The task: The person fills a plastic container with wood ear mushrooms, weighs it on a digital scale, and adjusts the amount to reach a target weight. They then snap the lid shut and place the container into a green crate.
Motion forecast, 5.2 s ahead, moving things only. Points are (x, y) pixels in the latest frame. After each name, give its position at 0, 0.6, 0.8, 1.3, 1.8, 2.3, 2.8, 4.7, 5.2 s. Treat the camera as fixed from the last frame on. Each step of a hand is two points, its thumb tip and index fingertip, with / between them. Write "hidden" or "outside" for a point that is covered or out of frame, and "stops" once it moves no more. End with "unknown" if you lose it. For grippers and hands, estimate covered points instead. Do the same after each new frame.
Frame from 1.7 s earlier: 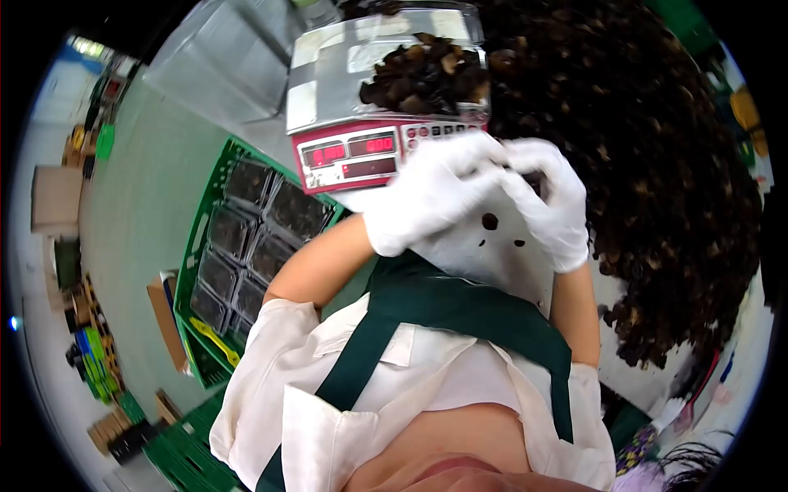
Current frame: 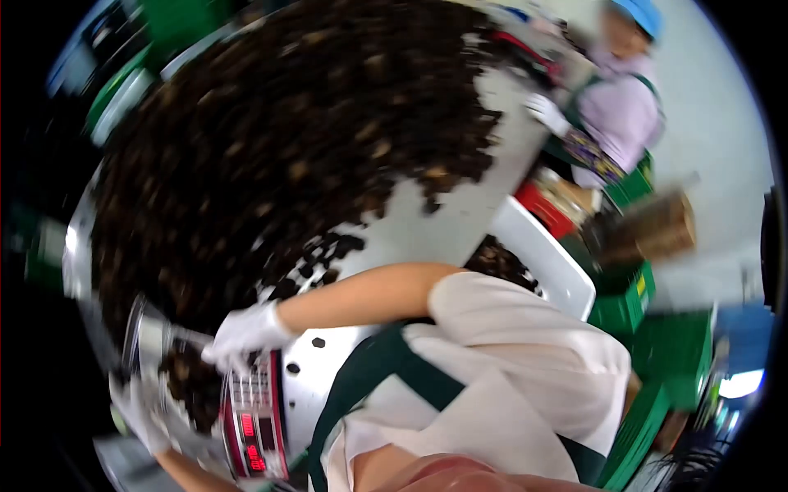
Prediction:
clear plastic clamshell container: (185, 381) (197, 385) (192, 382) (188, 385) (205, 398) (217, 391) (299, 460) hidden hidden
left hand: (132, 378)/(115, 369) (183, 430)/(170, 419) (194, 435)/(177, 424) (206, 447)/(180, 440) (224, 448)/(193, 446) (234, 450)/(199, 450) outside/(263, 460) unknown
right hand: (212, 357)/(235, 373) (190, 357)/(213, 340) (202, 340)/(217, 347) (215, 361)/(199, 346) (226, 368)/(201, 355) (238, 360)/(209, 352) (289, 410)/(260, 407) unknown

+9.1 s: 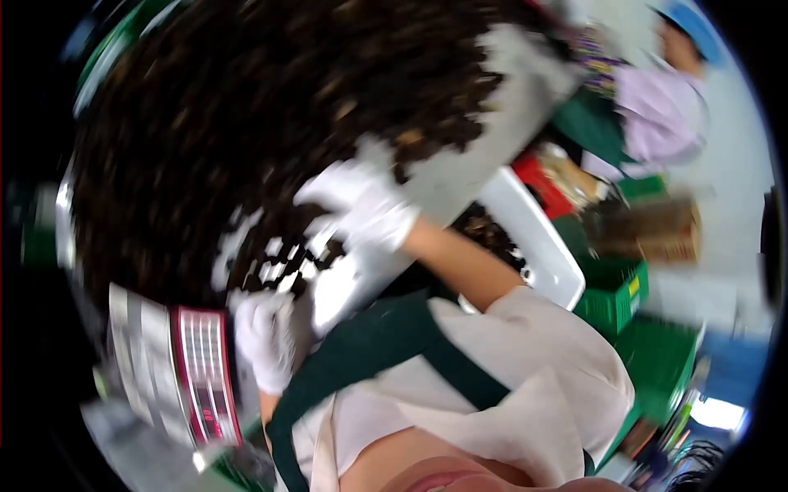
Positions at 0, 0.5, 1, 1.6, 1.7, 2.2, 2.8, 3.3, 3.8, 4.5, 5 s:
large brown wood ear mushroom: hidden hidden hidden hidden hidden (260, 199) (303, 247) (434, 230) hidden hidden hidden
tan-centered wood ear mushroom: hidden hidden hidden hidden hidden hidden hidden (315, 193) (310, 193) (274, 250) (296, 260)
left hand: (287, 301)/(284, 301) (280, 356)/(271, 358) (279, 302)/(268, 285) (281, 228)/(267, 206) (301, 205)/(288, 177) (243, 212)/(243, 206) (300, 265)/(278, 263) (326, 289)/(321, 268) (267, 323)/(256, 313) (301, 253)/(276, 223) (309, 264)/(299, 238)
right hand: (316, 229)/(305, 197) (290, 251)/(240, 205) (308, 208)/(288, 179) (307, 201)/(301, 184) (307, 203)/(303, 184) (314, 195)/(307, 169) (310, 228)/(289, 225) (448, 217)/(428, 210) (326, 207)/(326, 176) (297, 237)/(288, 223) (316, 253)/(318, 251)

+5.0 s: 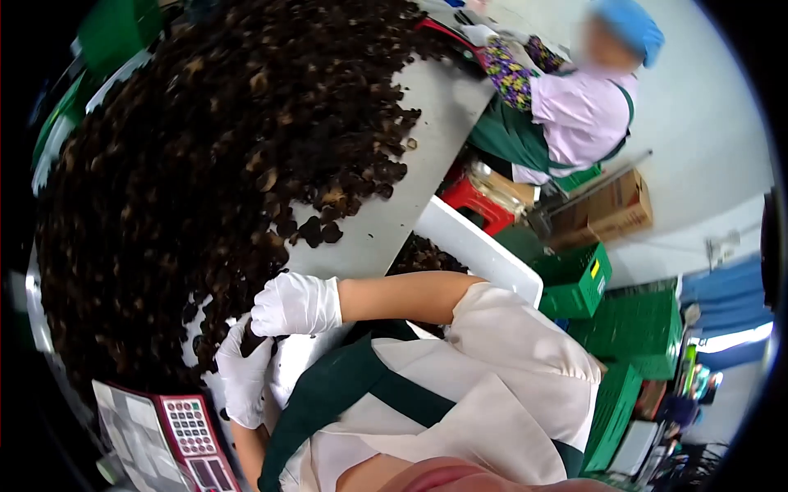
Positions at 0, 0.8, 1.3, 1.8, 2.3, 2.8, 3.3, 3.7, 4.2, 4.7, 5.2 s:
tan-centered wood ear mushroom: (255, 338) (261, 347) (248, 350) (265, 369) hidden hidden hidden hidden hidden hidden hidden
handful of dark wood ear mushrooms: hidden hidden hidden hidden hidden (234, 298) (228, 264) (221, 293) (221, 324) (128, 475) (155, 482)
handful of dark wood ear mushrooms: hidden hidden hidden hidden (194, 359) (194, 359) (204, 347) (183, 351) (170, 384) hidden (131, 490)
left hand: (268, 338)/(254, 314) (270, 347)/(264, 328) (269, 349)/(255, 327) (291, 368)/(275, 344) (253, 376)/(209, 361) (233, 379)/(226, 375) (250, 335)/(221, 313) (185, 332)/(179, 324) (147, 370)/(141, 356) unknown
right hand: (271, 327)/(273, 325) (278, 341)/(279, 336) (269, 324)/(268, 317) (291, 357)/(284, 358) (246, 321)/(198, 297) (240, 311)/(213, 302) (207, 243)/(201, 258) (194, 278)/(190, 291) (192, 309)/(191, 318) (128, 490)/(121, 480) (148, 489)/(133, 475)

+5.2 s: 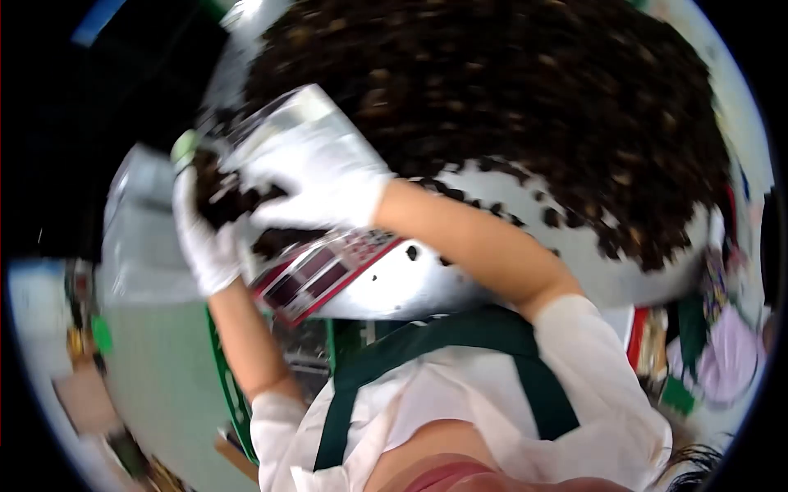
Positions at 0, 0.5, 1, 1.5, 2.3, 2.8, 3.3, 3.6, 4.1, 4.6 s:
handful of dark wood ear mushrooms: (218, 191) (244, 180) (304, 194) hidden hidden hidden hidden hidden hidden hidden
left hand: (185, 175)/(196, 156) (219, 173)/(224, 155) (291, 205)/(298, 171) (313, 263)/(307, 244) (453, 254)/(452, 244) (284, 235)/(267, 229) (259, 239)/(232, 224) (192, 255)/(173, 241) (259, 215)/(248, 187) (235, 218)/(217, 191)
right hand: (265, 218)/(260, 187) (278, 175)/(281, 166) (619, 249)/(621, 245) (522, 257)/(525, 237) (459, 222)/(449, 201) (373, 156)/(363, 138) (277, 133)/(279, 128) (475, 166)/(472, 167) (459, 184)/(458, 173) (300, 191)/(295, 179)

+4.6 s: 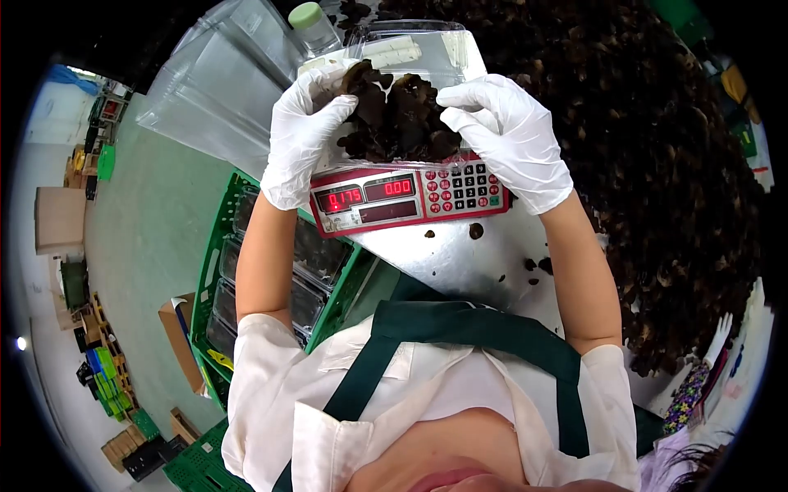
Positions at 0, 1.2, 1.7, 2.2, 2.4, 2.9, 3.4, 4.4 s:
small bunch of dark mushroom pieces: (364, 89) (513, 137) (546, 154) (527, 202) (528, 204) (500, 189) (525, 208) (524, 209)
left hand: (352, 99)/(347, 63) (391, 80)/(403, 60) (358, 60)/(362, 26) (392, 160)/(417, 138) (389, 146)/(400, 136) (475, 145)/(485, 122) (425, 133)/(457, 69) (344, 48)/(338, 16)
right hand: (449, 116)/(450, 102) (514, 109)/(483, 111) (552, 128)/(527, 126) (528, 178)/(511, 171) (526, 182)/(509, 178) (521, 143)/(470, 140) (544, 178)/(509, 188) (506, 169)/(492, 170)

